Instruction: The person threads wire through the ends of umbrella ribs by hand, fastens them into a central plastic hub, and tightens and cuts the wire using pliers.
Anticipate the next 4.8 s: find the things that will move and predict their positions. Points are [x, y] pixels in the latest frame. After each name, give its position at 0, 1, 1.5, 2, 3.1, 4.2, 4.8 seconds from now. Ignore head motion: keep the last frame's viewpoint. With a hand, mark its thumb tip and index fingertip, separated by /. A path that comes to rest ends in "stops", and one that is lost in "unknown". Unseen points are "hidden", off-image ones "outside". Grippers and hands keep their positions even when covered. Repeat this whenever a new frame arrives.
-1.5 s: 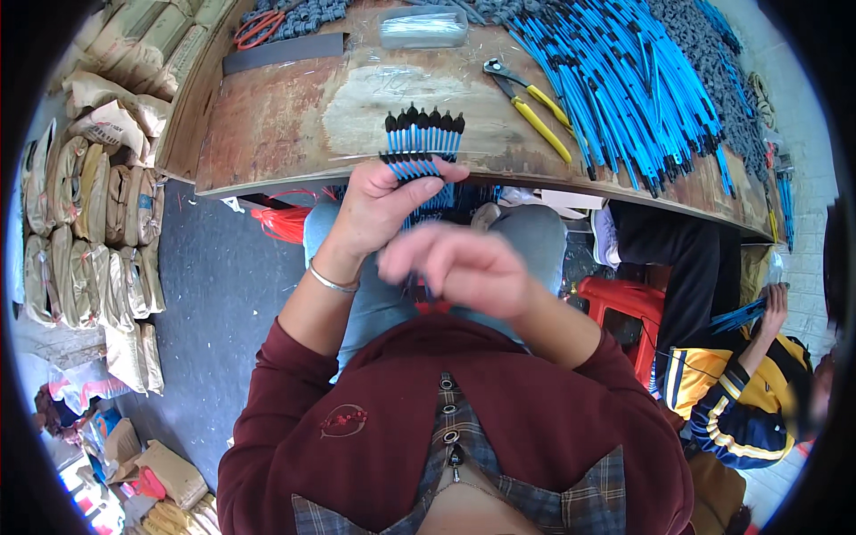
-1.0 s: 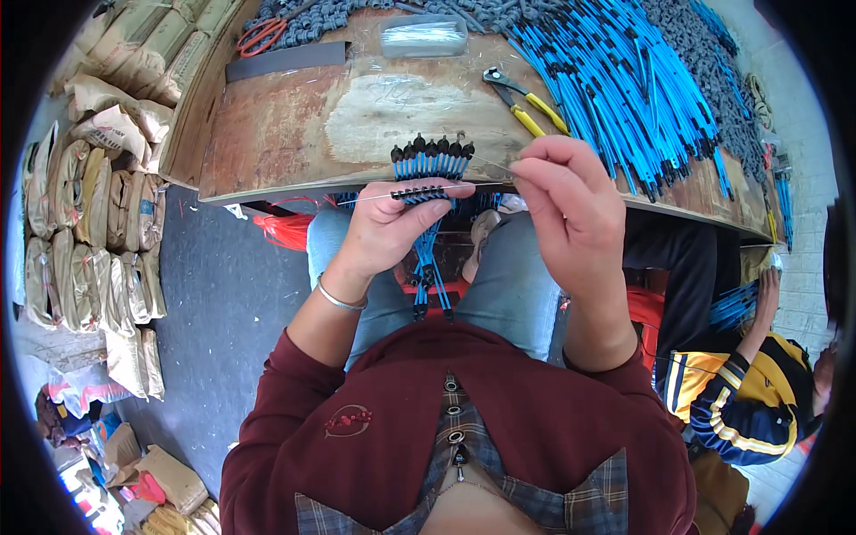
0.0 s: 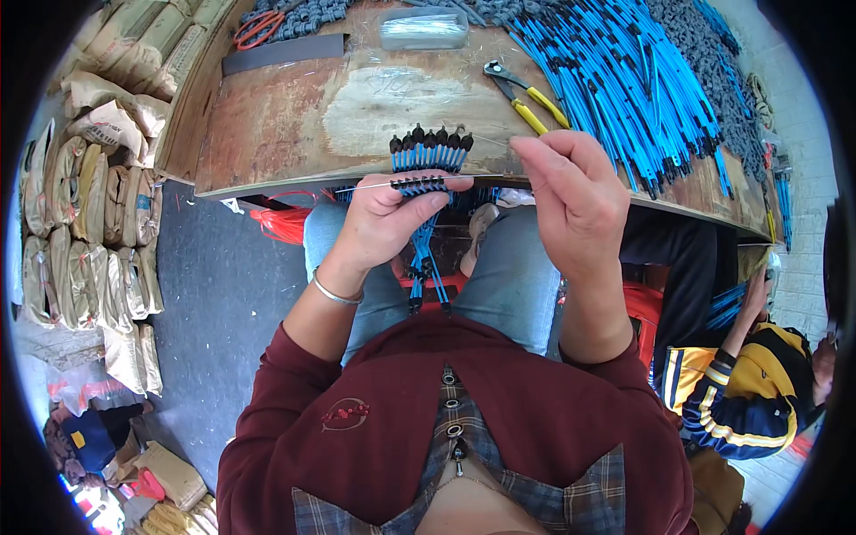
bundle of blue umbrella ribs: [425, 198] [431, 199] [422, 195] [421, 196] [415, 199] [413, 212] [415, 197]
thin metal wire: [492, 142] [482, 139] [466, 131] [461, 134] [425, 140] [392, 154] [411, 131]
left hand: [441, 198]/[460, 181] [449, 201]/[464, 184] [441, 198]/[456, 183] [439, 199]/[454, 183] [431, 200]/[447, 184] [425, 211]/[441, 201] [429, 194]/[440, 179]
right hand: [530, 166]/[523, 146] [513, 154]/[503, 136] [497, 144]/[487, 127] [485, 151]/[478, 130] [462, 153]/[441, 131] [435, 166]/[416, 145] [486, 137]/[481, 102]

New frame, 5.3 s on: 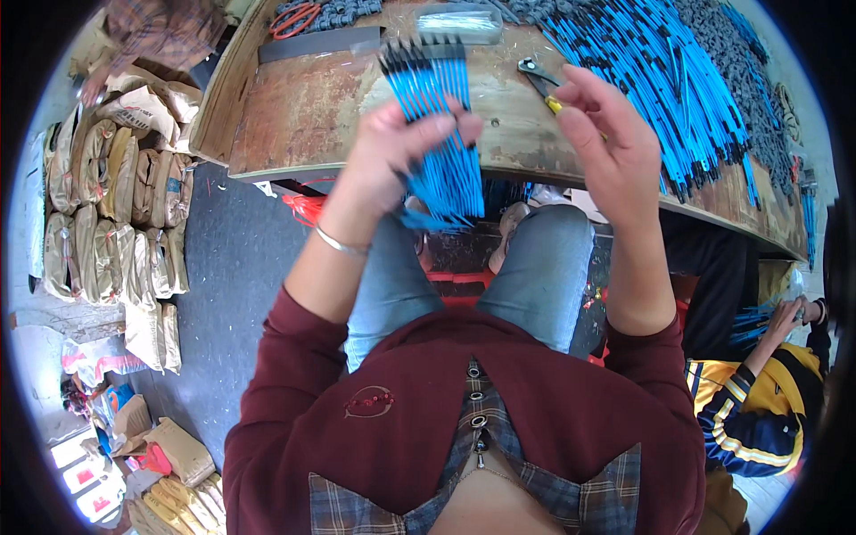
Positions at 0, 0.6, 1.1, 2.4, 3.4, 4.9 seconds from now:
bundle of blue umbrella ribs: [439, 140] [453, 230] [440, 160] [460, 220] [446, 213] [442, 207]
thin metal wire: [459, 182] [474, 267] hidden [455, 251] [448, 241] [444, 212]
thin metal wire: hidden hidden hidden [516, 134] [494, 120] [447, 101]
left hand: [448, 123]/[458, 106] [439, 254]/[461, 239] [459, 191]/[471, 174] [456, 246]/[465, 233] [451, 243]/[461, 228] [449, 236]/[461, 220]
right hand: [563, 115]/[564, 74] [516, 13]/[511, 4] [465, 23]/[467, 22] [543, 145]/[535, 136] [518, 126]/[509, 119] [488, 104]/[458, 92]

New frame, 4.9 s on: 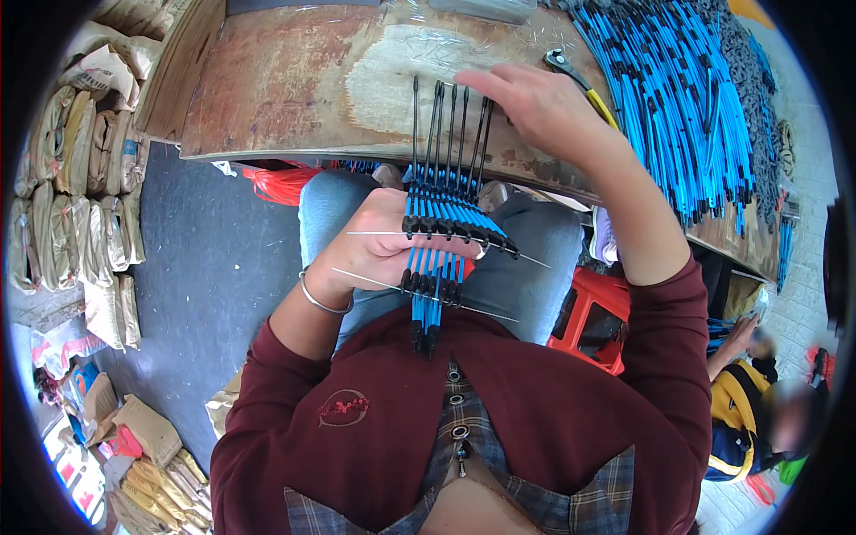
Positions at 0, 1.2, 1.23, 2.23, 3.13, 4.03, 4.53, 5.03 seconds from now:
bundle of blue umbrella ribs: [444, 221] [449, 214] [449, 214] [451, 207] [446, 206] [438, 246] [448, 344] [465, 284]
thin metal wire: [452, 237] [460, 225] [459, 225] [463, 212] [454, 207] [442, 277] [453, 370] hidden
thin metal wire: [457, 84] [484, 99] [484, 99] [472, 93] [458, 88] hidden hidden hidden
left hand: [455, 266]/[471, 249] [456, 261]/[476, 240] [458, 262]/[477, 241] [461, 259]/[477, 234] [462, 243]/[476, 225] [443, 300]/[462, 283] [455, 372]/[472, 367] [484, 284]/[497, 274]
right hand: [506, 96]/[473, 76] [517, 98]/[497, 96] [516, 98]/[496, 96] [511, 97]/[488, 89] [494, 104]/[466, 94] [475, 125]/[434, 114] [459, 277]/[432, 273] [477, 290]/[479, 235]

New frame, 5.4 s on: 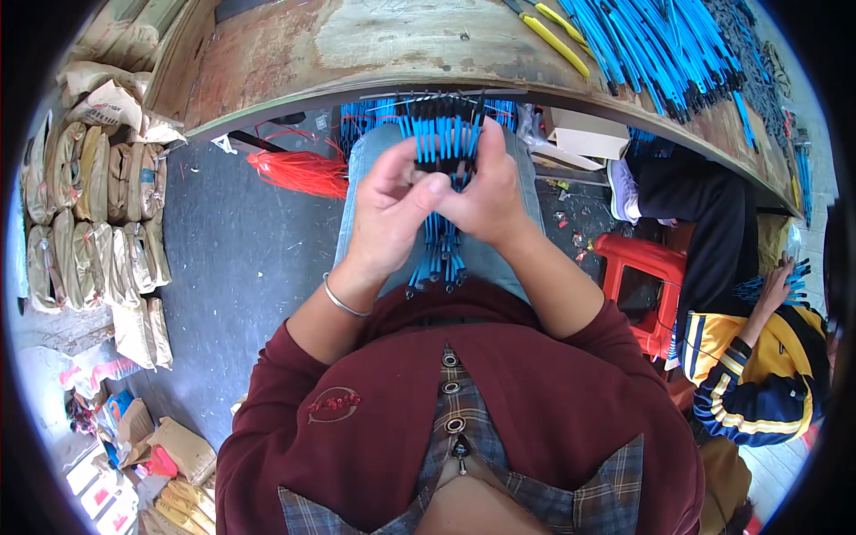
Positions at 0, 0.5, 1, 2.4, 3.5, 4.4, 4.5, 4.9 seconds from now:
bundle of blue umbrella ribs: [441, 181] [432, 184] [424, 187] [437, 176] hidden [423, 189] stops
gray plastic hub: hidden hidden hidden [317, 4] [367, 97] [357, 100] stops
left hand: [445, 180]/[443, 141] [414, 127]/[423, 105] [355, 120]/[353, 96] [311, 7]/[308, 7] [342, 109]/[365, 63] [381, 134]/[346, 75] [371, 127]/[340, 73] [372, 132]/[345, 78]
right hand: [425, 174]/[469, 114] [407, 172]/[436, 128] [399, 167]/[422, 133] [415, 164]/[443, 141] unknown

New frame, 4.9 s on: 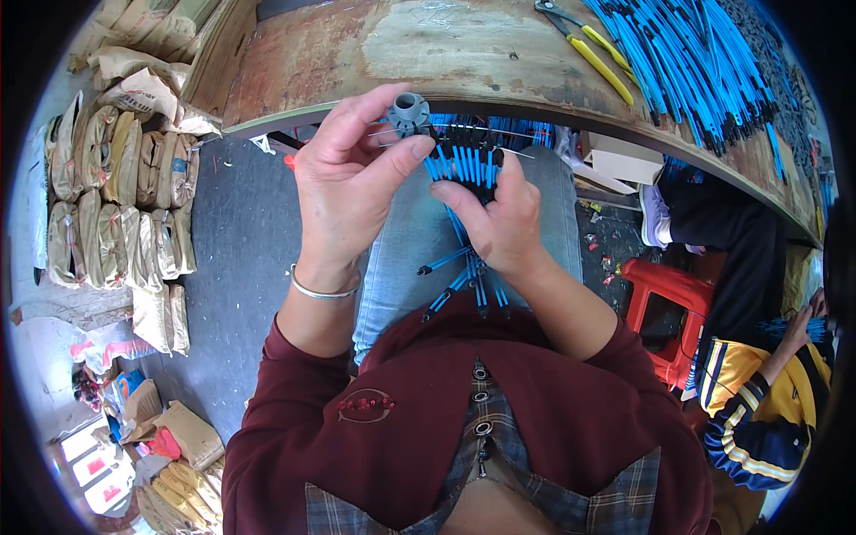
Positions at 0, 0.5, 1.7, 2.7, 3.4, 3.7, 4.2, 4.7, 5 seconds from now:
bundle of blue umbrella ribs: [467, 207] [457, 202] [449, 192] [455, 215] [470, 203] [461, 192] [442, 199] [448, 207] [433, 210]
gray plastic hub: [409, 115] [402, 120] [393, 121] [402, 144] [429, 121] [426, 106] [398, 115] [392, 139] [375, 136]
left hand: [423, 147]/[398, 90] [408, 154]/[390, 98] [388, 157]/[380, 106] [397, 168]/[403, 114] [424, 144]/[419, 91] [436, 128]/[408, 100] [414, 135]/[382, 109] [400, 163]/[375, 124] [398, 157]/[380, 129]
right hand: [441, 186]/[467, 153] [435, 183]/[466, 148] [423, 169]/[449, 144] [429, 174]/[449, 161] [452, 161]/[436, 154] [440, 144]/[448, 140] [433, 161]/[446, 143] [434, 173]/[445, 161] [414, 170]/[434, 163]

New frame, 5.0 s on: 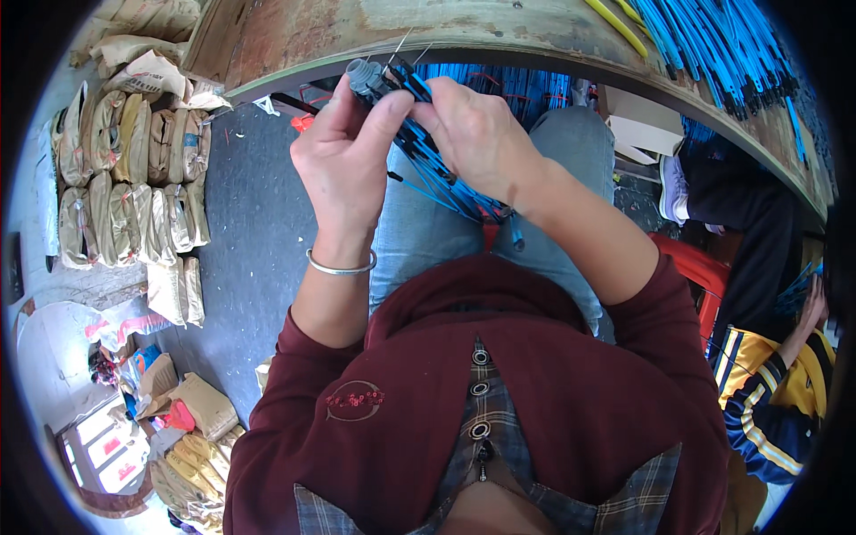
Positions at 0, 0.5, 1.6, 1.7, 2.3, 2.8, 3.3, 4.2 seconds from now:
bundle of blue umbrella ribs: [432, 154] [434, 165] [422, 175] [422, 183] [437, 179] [442, 153] [452, 173] [468, 213]
gray plastic hub: [368, 79] [371, 101] [356, 120] [354, 129] [366, 120] [388, 101] [417, 107] [466, 167]
yellow-handled pliers: [615, 19] [615, 19] [615, 19] [615, 19] [615, 19] outside [579, 107] [584, 207]
left hand: [392, 99]/[374, 72] [392, 113]/[383, 74] [398, 132]/[387, 97] [394, 139]/[382, 101] [402, 109]/[399, 105] [433, 104]/[428, 84] [475, 134]/[465, 96] [527, 241]/[517, 150]
right hand: [411, 112]/[432, 106] [417, 125]/[435, 120] [429, 146]/[427, 127] [424, 148]/[420, 130] [463, 130]/[461, 119] outside [573, 118]/[579, 50] [632, 235]/[593, 179]

